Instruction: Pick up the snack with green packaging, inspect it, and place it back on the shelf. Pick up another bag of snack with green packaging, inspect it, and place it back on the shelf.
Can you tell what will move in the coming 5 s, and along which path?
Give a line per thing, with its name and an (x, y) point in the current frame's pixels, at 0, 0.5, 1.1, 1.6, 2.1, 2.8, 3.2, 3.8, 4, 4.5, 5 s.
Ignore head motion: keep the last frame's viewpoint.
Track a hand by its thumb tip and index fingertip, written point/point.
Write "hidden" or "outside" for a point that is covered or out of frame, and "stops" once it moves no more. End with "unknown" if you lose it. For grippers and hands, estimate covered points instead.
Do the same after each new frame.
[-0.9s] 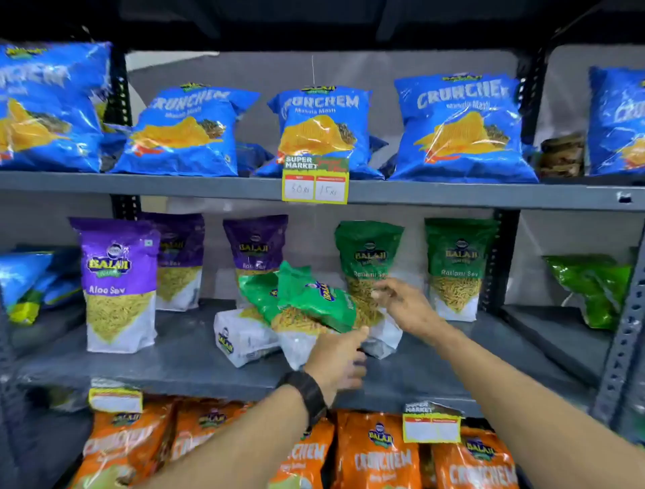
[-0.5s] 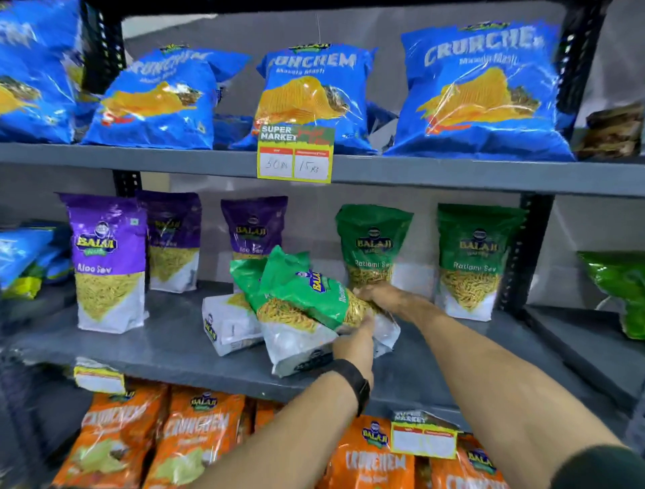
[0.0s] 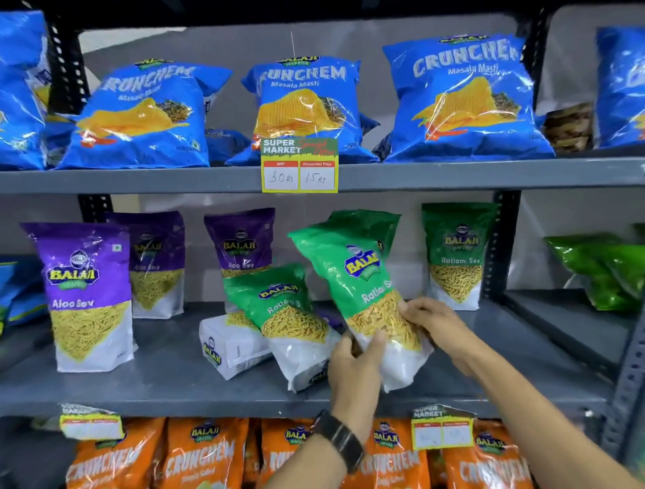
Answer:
green Balaji Ratlami Sev pouch: (369, 300) (329, 322) (361, 317) (470, 277) (480, 287) stops
green Balaji Ratlami Sev pouch: (287, 323) (287, 323) (287, 323) (287, 323) (287, 323) (286, 324) (294, 326) (291, 344) (317, 329) (366, 289) (366, 290)
purple Balaji Aloo Sev pouch: (237, 341) (237, 341) (237, 341) (237, 341) (237, 341) (237, 341) (237, 341) (237, 341) (237, 341) (237, 341) (267, 333)
left hand: (384, 334)/(382, 328) (297, 370)/(309, 353) (330, 359)/(339, 362) (445, 312)/(448, 308) (444, 334)/(431, 308) (286, 334)/(287, 342) (279, 380)/(276, 349) (266, 424)/(256, 367) (300, 391)/(293, 352) (342, 340)/(342, 312) (256, 298)/(255, 283)
right hand: (398, 305)/(397, 315) (368, 384)/(373, 358) (392, 380)/(397, 351) (490, 324)/(488, 304) (507, 339)/(515, 324) (313, 322)/(320, 336) (321, 372)/(329, 353) (313, 422)/(334, 371) (343, 389)/(352, 356) (380, 342)/(392, 312) (329, 352)/(336, 339)

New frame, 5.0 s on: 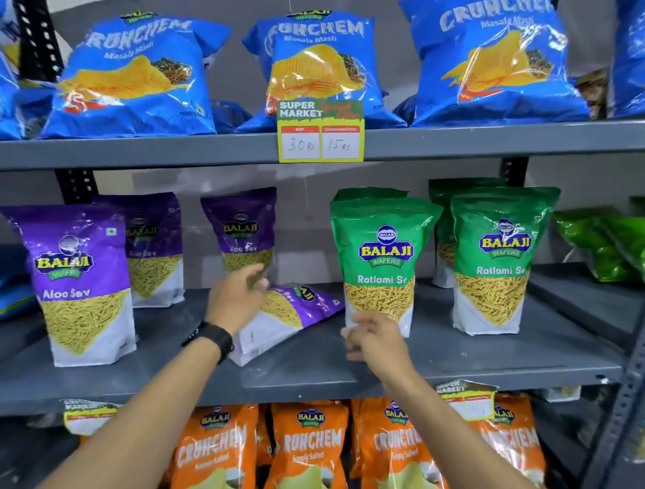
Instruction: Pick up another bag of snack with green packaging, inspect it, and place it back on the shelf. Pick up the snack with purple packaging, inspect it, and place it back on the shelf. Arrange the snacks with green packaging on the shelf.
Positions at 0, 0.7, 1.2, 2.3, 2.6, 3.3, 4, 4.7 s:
green Balaji Ratlami Sev pouch: (381, 266) (381, 266) (381, 266) (381, 266) (381, 266) (381, 266) (388, 269) (400, 269)
purple Balaji Aloo Sev pouch: (279, 317) (256, 333) (230, 311) (248, 279) (231, 281) (204, 283) stops
left hand: (266, 281)/(263, 266) (237, 332)/(239, 339) (208, 391)/(193, 350) (235, 331)/(219, 302) (222, 333)/(212, 309) (192, 324)/(176, 304) (388, 316)/(367, 287) (378, 306)/(361, 284)
right hand: (346, 333)/(352, 320) (264, 354)/(268, 341) (266, 390)/(274, 330) (269, 339)/(278, 301) (248, 342)/(262, 311) (268, 338)/(287, 298) (403, 321)/(413, 295) (449, 318)/(455, 288)

